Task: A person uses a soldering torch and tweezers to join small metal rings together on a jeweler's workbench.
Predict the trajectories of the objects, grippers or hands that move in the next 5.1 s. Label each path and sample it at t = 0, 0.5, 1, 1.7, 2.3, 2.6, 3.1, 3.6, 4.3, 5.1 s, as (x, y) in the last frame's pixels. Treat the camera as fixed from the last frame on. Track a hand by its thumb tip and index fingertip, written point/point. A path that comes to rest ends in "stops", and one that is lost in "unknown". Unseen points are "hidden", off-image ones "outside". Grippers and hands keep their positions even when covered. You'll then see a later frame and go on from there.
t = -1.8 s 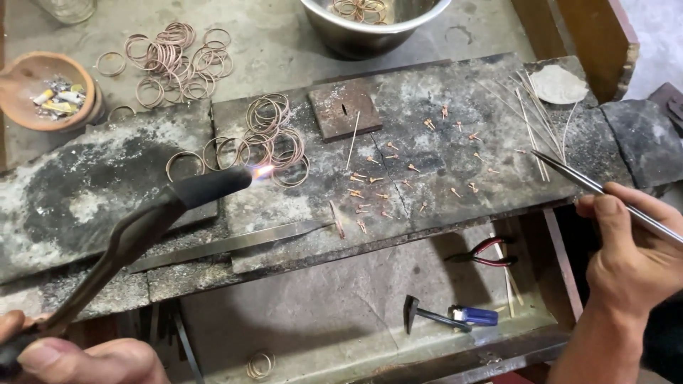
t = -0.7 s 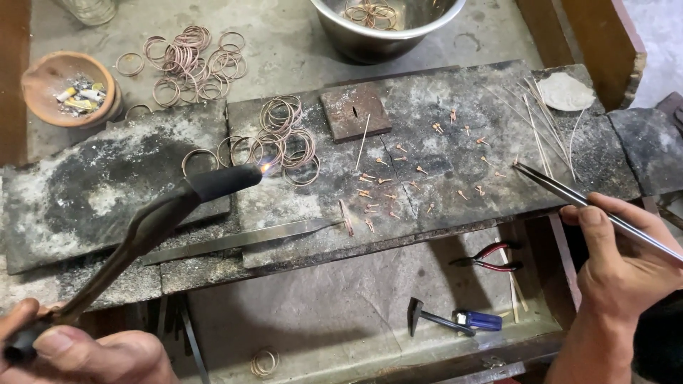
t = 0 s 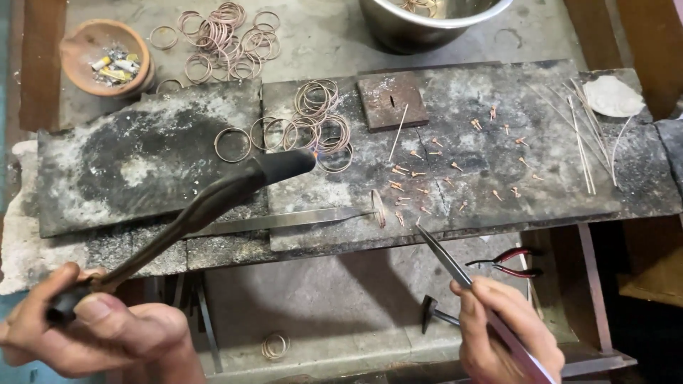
brass soldering torch with black nozzle: (179, 227) (182, 229) (186, 222) (184, 222) (195, 219) (201, 219) (250, 224) (258, 228) (260, 234) (262, 238)
long steel tweezers: (486, 306) (540, 269) (535, 176) (542, 215) (468, 263) (458, 268) (461, 268) (459, 268) (462, 272) (463, 273)
tiny copper stud: (417, 222) (416, 222) (416, 222) (416, 219) (376, 193) (374, 195) hidden hidden hidden hidden
left hand: (85, 303)/(65, 273) (91, 302)/(64, 270) (96, 295)/(70, 267) (95, 292)/(68, 264) (104, 287)/(79, 257) (108, 280)/(73, 258) (140, 264)/(121, 219) (144, 279)/(115, 218) (146, 288)/(105, 227) (146, 293)/(107, 231)
right hand: (470, 295)/(480, 286) (502, 268)/(507, 251) (507, 215)/(481, 196) (504, 234)/(494, 219) (437, 245)/(440, 240) (432, 252)/(435, 243) (438, 255)/(445, 245) (433, 251)/(439, 244) stops

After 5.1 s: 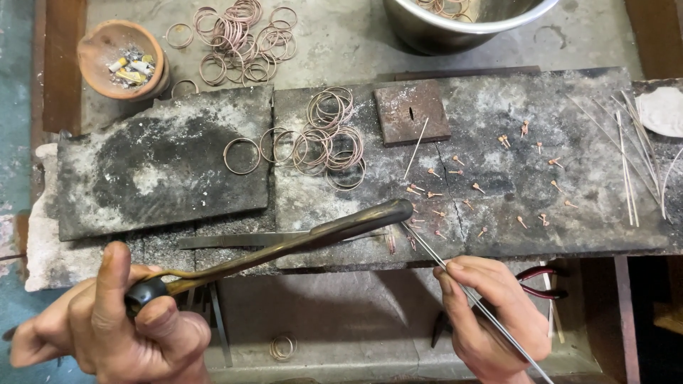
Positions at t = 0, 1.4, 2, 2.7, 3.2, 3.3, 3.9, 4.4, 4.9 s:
brass soldering torch with black nozzle: (267, 254) (269, 256) (269, 256) (270, 255) (268, 254) (268, 254) (204, 239) (195, 241) (188, 244)
long steel tweezers: (477, 303) (469, 305) (468, 305) (466, 306) (464, 306) (462, 305) (455, 299) (527, 278) (504, 279)
left hand: (147, 313)/(114, 245) (149, 313)/(118, 246) (150, 315)/(119, 246) (153, 312)/(122, 247) (152, 313)/(121, 248) (153, 310)/(121, 248) (92, 317)/(30, 273) (81, 327)/(36, 282) (68, 333)/(24, 286)
right hand: (447, 275)/(451, 270) (443, 277)/(446, 271) (442, 276)/(446, 273) (441, 278)/(446, 273) (440, 277)/(445, 273) (439, 278)/(444, 274) (438, 278)/(443, 274) (479, 263)/(490, 249) (463, 259)/(471, 246)

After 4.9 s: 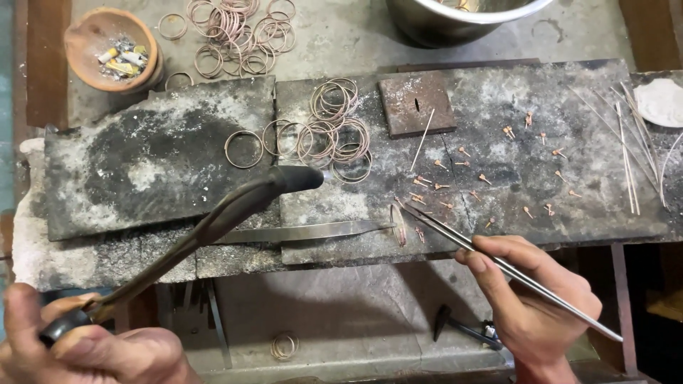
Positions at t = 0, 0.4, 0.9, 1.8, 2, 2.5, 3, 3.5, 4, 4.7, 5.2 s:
brass soldering torch with black nozzle: (189, 243) (186, 251) (185, 258) (188, 257) (187, 259) (185, 263) (192, 260) (252, 293) (264, 282) (271, 299) (271, 299)
long steel tweezers: (512, 272) (549, 274) (507, 280) (497, 304) (496, 311) (523, 290) (496, 283) (504, 291) (511, 310) (502, 299) (499, 295)
left hand: (65, 340)/(13, 290) (63, 347)/(9, 295) (59, 354)/(10, 301) (60, 354)/(13, 300) (56, 355)/(11, 303) (50, 361)/(9, 304) (62, 355)/(24, 295) (109, 366)/(66, 302) (101, 361)/(62, 285) (113, 362)/(72, 294) (114, 358)/(75, 292)
right hand: (470, 253)/(478, 240) (492, 250)/(500, 241) (480, 272)/(485, 255) (469, 285)/(479, 279) (466, 292)/(471, 284) (492, 288)/(492, 271) (476, 275)/(478, 257) (500, 295)/(498, 267) (489, 296)/(491, 266) (485, 295)/(493, 276) (482, 292)/(489, 275)

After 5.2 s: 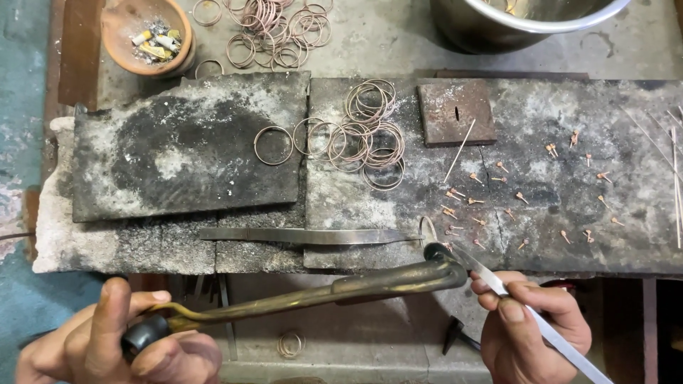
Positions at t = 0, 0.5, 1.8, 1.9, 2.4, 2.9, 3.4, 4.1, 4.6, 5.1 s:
brass soldering torch with black nozzle: (297, 300) (296, 305) (296, 303) (297, 303) (296, 306) (295, 308) (295, 308) (296, 309) (296, 308) (281, 310)
left hand: (143, 347)/(108, 276) (147, 348)/(99, 284) (152, 359)/(109, 290) (164, 355)/(134, 301) (196, 348)/(162, 338) (184, 350)/(158, 344) (180, 353)/(158, 340) (172, 356)/(161, 334) (186, 351)/(161, 339) (119, 338)/(86, 301)

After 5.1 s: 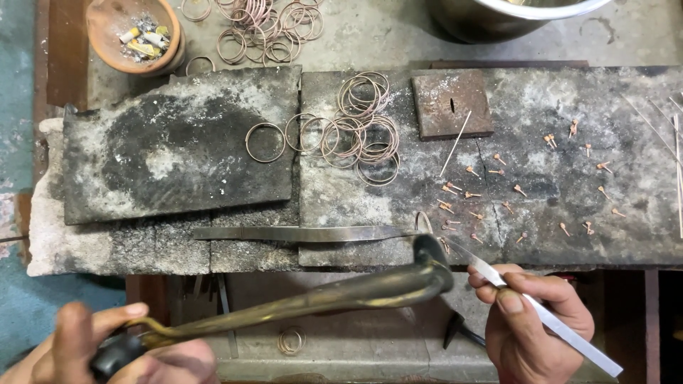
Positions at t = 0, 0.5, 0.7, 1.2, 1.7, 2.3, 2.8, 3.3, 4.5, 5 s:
brass soldering torch with black nozzle: (277, 309) (250, 306) (250, 302) (226, 230) (345, 131) (407, 117) (132, 92) outside (425, 135) (423, 144)
long steel tweezers: (535, 306) (533, 307) (535, 311) (540, 307) (553, 307) outside (490, 199) (341, 149) (537, 182) (595, 180)
copper wire ring: (265, 142) (265, 142) (265, 142) (265, 142) (265, 142) (265, 142) (265, 142) (261, 147) (414, 226) (422, 221)
left hand: (113, 341)/(78, 305) (52, 318)/(127, 319) (81, 326)/(120, 312) (97, 312)/(65, 272) (323, 252)/(293, 217) (327, 253)/(317, 222) (146, 275)/(125, 236) (27, 320)/(16, 287) (323, 241)/(324, 215) (335, 244)/(328, 222)
right hand: (506, 302)/(515, 283) (504, 304)/(514, 286) (518, 309)/(519, 283) (511, 288)/(510, 266) (508, 276)/(504, 264) (615, 161)/(616, 159) (405, 177)/(406, 149) (294, 149)/(301, 144) (509, 198)/(493, 186) (559, 203)/(540, 181)

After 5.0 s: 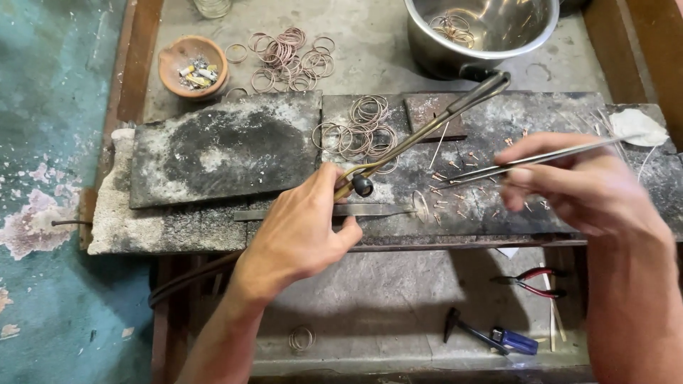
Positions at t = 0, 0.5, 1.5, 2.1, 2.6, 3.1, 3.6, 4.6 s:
brass soldering torch with black nozzle: (416, 137) (365, 132) (314, 242) (312, 246) stops
long steel tweezers: (539, 159) (557, 240) (510, 241) stops
thin silver solder wire: (439, 146) (439, 146) (440, 186) hidden hidden hidden hidden hidden
left hand: (352, 216)/(345, 200) (312, 222)/(265, 197) (226, 277)/(199, 238) (223, 286)/(184, 240) stops
right hand: (517, 179)/(503, 165) (529, 219)/(522, 206) (498, 242)/(504, 227) (495, 244)/(499, 228) stops

